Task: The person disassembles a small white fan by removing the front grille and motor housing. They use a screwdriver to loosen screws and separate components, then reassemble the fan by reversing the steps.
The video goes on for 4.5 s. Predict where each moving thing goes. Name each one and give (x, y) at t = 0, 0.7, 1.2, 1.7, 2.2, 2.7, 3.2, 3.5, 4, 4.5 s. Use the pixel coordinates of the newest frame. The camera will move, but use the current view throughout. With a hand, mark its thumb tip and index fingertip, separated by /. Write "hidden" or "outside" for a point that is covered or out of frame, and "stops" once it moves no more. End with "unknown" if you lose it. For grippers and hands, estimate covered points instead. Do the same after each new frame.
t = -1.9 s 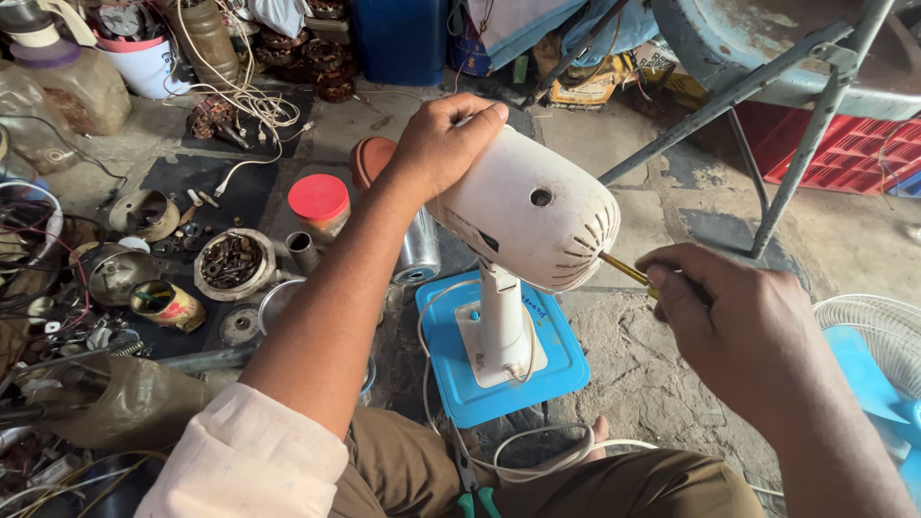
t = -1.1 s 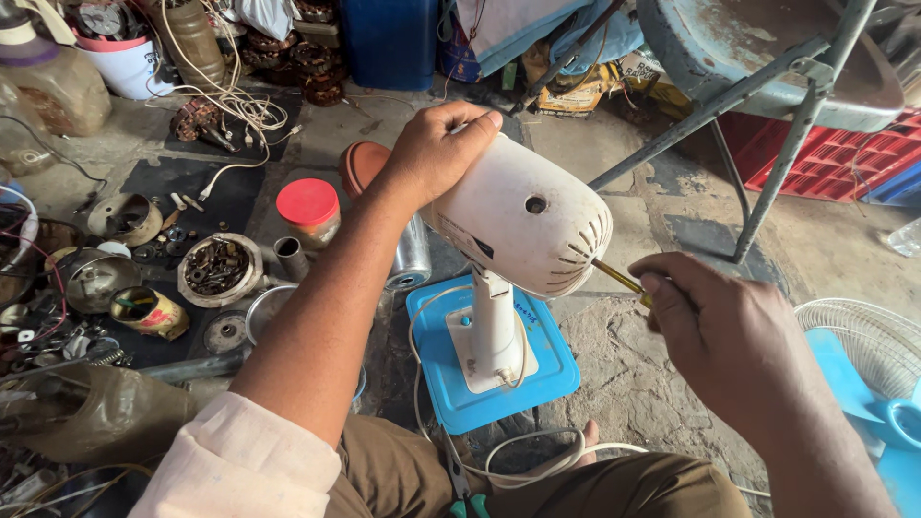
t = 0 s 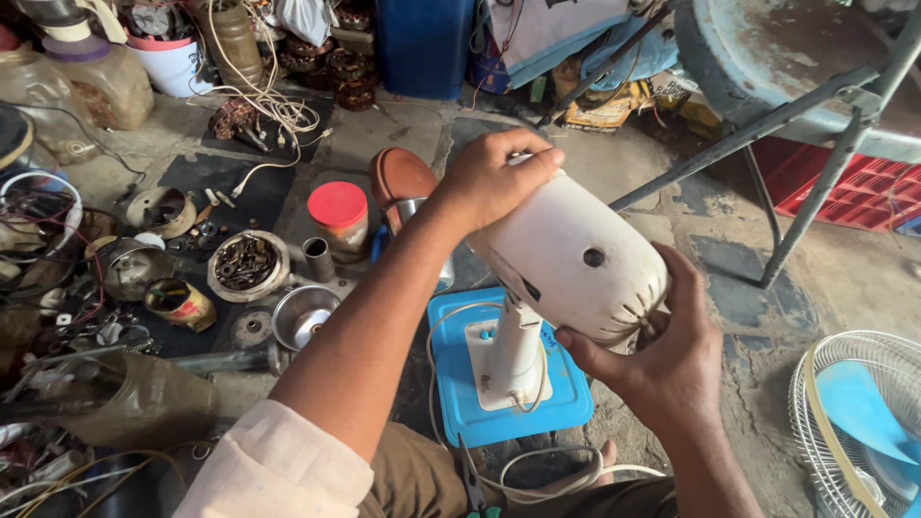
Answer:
white table fan with blue base: (518, 328) (521, 321) (521, 325) (522, 322) (520, 322) (515, 320) (514, 317) (515, 316) (508, 293) (520, 303)
white vented motor cover: (573, 262) (545, 230) (501, 211) (502, 212) (529, 218) (542, 222) (549, 225) (549, 226) (678, 302) (726, 411)
yellow-handled screwdriver: (648, 325) (665, 381) (651, 332) (627, 292) (642, 296) (635, 296) (669, 318) (702, 359) (736, 401) (756, 426)
left hand: (557, 158)/(550, 160) (538, 130)/(543, 140) (517, 115)/(517, 125) (517, 114)/(514, 126) (531, 120)/(530, 129) (537, 121)/(538, 130) (538, 123)/(541, 131) (536, 125)/(536, 133) (522, 122)/(527, 132) (549, 134)/(544, 143)
right hand: (557, 332)/(652, 241) (659, 403)/(665, 370) (647, 338)/(643, 306) (639, 319)/(628, 289) (646, 318)/(637, 289) (650, 316)/(656, 311) (640, 318)/(667, 285) (681, 329)/(700, 310) (667, 391)/(747, 305) (703, 438)/(782, 413)

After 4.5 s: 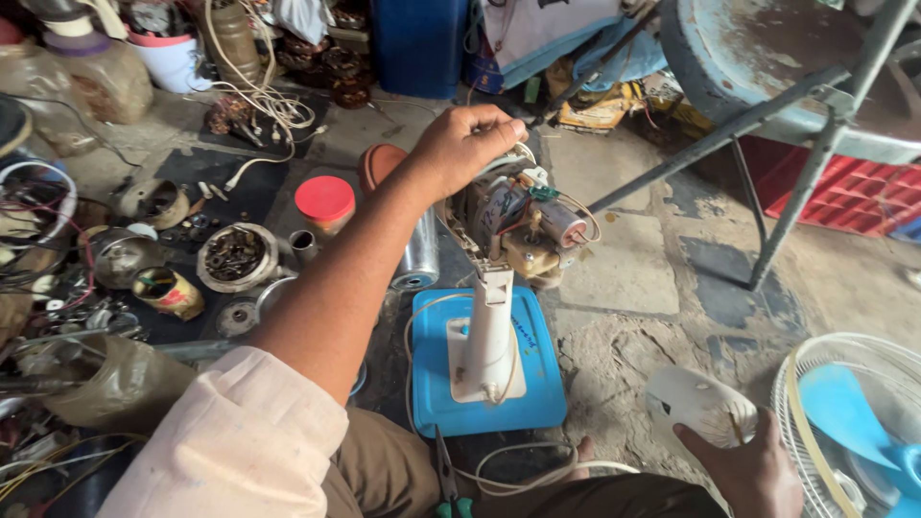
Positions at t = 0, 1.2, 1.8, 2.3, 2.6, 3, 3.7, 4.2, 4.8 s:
white vented motor cover: (699, 407) (664, 413) stops
yellow-handled screwdriver: (735, 426) (752, 432) (746, 430) (742, 428) (739, 428) (661, 286) (673, 226) (610, 135) (634, 159)
cylindrical capacitor with wires: (563, 223) (563, 223) (563, 223) (563, 223) (563, 223) (563, 223) (642, 197) (570, 119) (584, 135)
left hand: (522, 129)/(520, 138) (555, 128)/(541, 128) (560, 125)/(549, 135) (524, 129)/(516, 144) (522, 129)/(514, 138) (517, 128)/(506, 142) (518, 130)/(510, 145) (519, 136)/(510, 150) (518, 142)/(512, 153)
right hand: (681, 436)/(762, 413) (720, 418)/(781, 392) (721, 428)/(766, 409) (713, 425)/(759, 415) (729, 423)/(748, 411) (624, 268)/(637, 242) (632, 197)/(643, 174) (559, 131)/(570, 94) (581, 160)/(586, 118)

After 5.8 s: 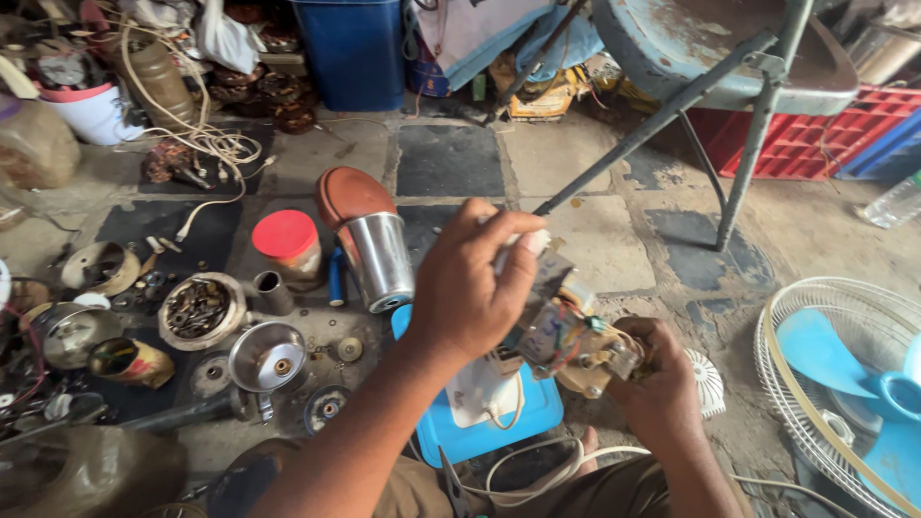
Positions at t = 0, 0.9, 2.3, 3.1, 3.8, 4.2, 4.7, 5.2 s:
yellow-handled screwdriver: (644, 325) (666, 348) (658, 357) (660, 359) (670, 423) (650, 446) stops
left hand: (531, 240)/(537, 227) (524, 240)/(535, 226) (433, 233)/(454, 226) (440, 231)/(451, 239) (445, 230)/(455, 225) (452, 218)/(458, 233) (448, 229)/(467, 219) (456, 217)/(462, 234)
right hand: (600, 373)/(616, 333) (603, 351)/(607, 306) (609, 340)/(610, 323) (612, 340)/(612, 325) (672, 375)/(660, 361) (643, 409)/(632, 397) (638, 409)/(626, 397) (633, 412)/(623, 399)

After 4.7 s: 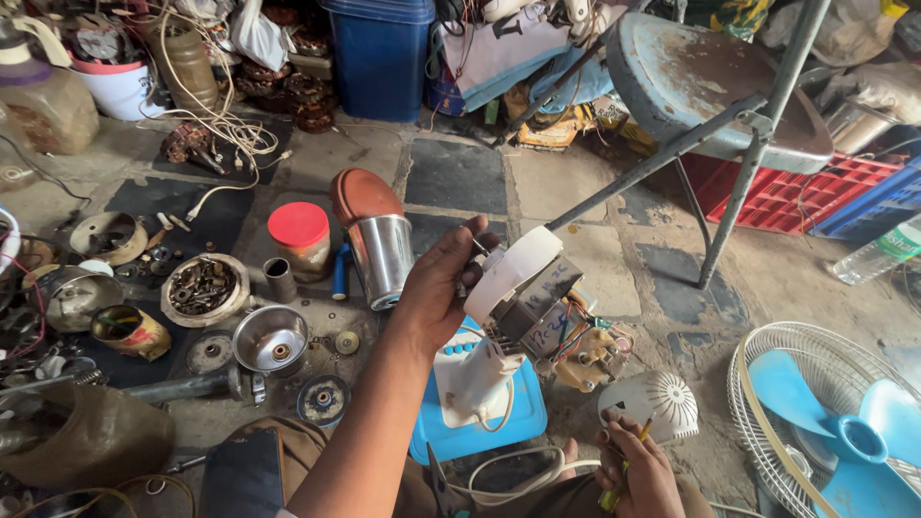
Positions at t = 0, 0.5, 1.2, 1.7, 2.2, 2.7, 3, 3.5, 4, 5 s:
white table fan with blue base: (499, 353) (498, 352) (525, 345) (525, 345) (525, 345) (527, 346) (520, 336) (565, 307) (539, 291) (481, 332)
yellow-handled screwdriver: (626, 463) (623, 467) (602, 446) (611, 437) (617, 433) hidden hidden hidden (507, 374) (528, 426)
left hand: (463, 234)/(481, 227) (471, 224)/(473, 241) (291, 320)/(283, 287) (197, 400)/(196, 396) (229, 471)/(222, 450) (388, 383)/(375, 355) (577, 412)/(486, 326) (615, 368)/(515, 248) (495, 246)/(510, 231) (445, 206)/(475, 221)
right hand: (617, 426)/(607, 415) (613, 428)/(604, 416) (575, 436)/(568, 424) (577, 433)/(572, 421) (574, 429)/(576, 414) (516, 373)/(522, 338) (534, 363)/(529, 308) (548, 332)/(558, 300) (518, 313)/(563, 271) (529, 371)/(545, 343)

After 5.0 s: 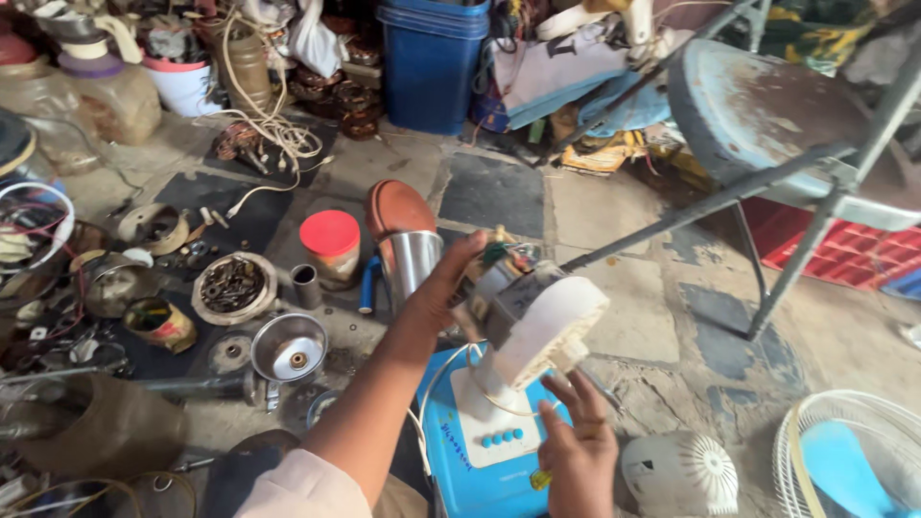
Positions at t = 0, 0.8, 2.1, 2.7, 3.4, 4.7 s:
white table fan with blue base: (504, 367) (528, 382) (487, 371) (465, 371) (476, 383) (484, 382)
yellow-handled screwdriver: (544, 475) (687, 420) (553, 330) (496, 304) (550, 324) (567, 325)
left hand: (479, 232)/(508, 249) (518, 245)/(498, 216) (482, 340)/(446, 251) (443, 339)/(400, 257) (476, 358)/(432, 270) (511, 283)/(520, 243)
right hand: (551, 414)/(571, 385) (688, 447)/(697, 417) (563, 347)/(554, 308) (490, 318)/(471, 280) (547, 360)/(526, 299) (557, 337)/(539, 289)

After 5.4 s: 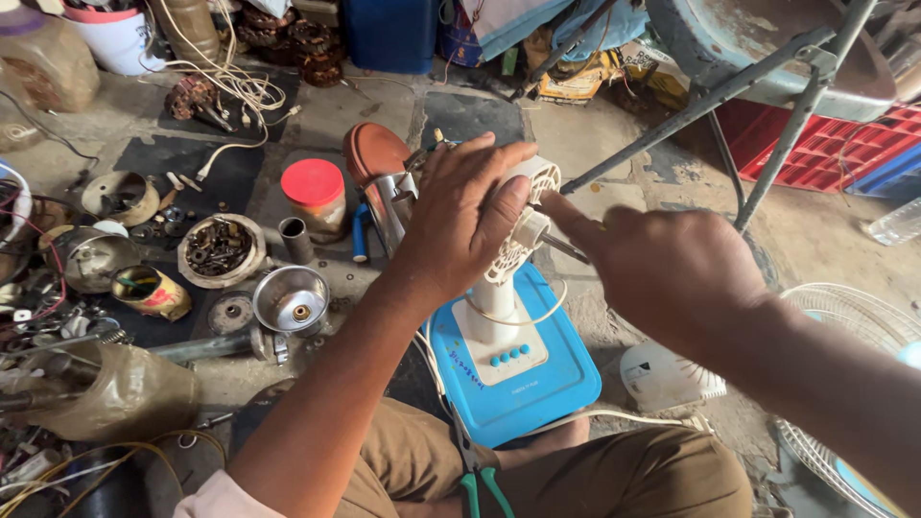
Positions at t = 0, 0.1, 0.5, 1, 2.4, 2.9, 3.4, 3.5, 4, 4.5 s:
yellow-handled screwdriver: (597, 226) (597, 225) (599, 223) (555, 213) (558, 213) (561, 212) (581, 229) (562, 219) stops
left hand: (524, 186)/(530, 147) (526, 186)/(529, 147) (523, 189)/(526, 149) (524, 188)/(529, 149) (533, 186)/(533, 142) (535, 230)/(535, 140) (527, 235)/(534, 145) stops
right hand: (589, 256)/(560, 202) (586, 261)/(552, 201) (599, 255)/(547, 204) (598, 255)/(577, 212) (595, 252)/(578, 209) (592, 244)/(581, 212) (581, 236)/(581, 223) (575, 231)/(572, 255) (580, 228)/(566, 237) (573, 235)/(567, 237)

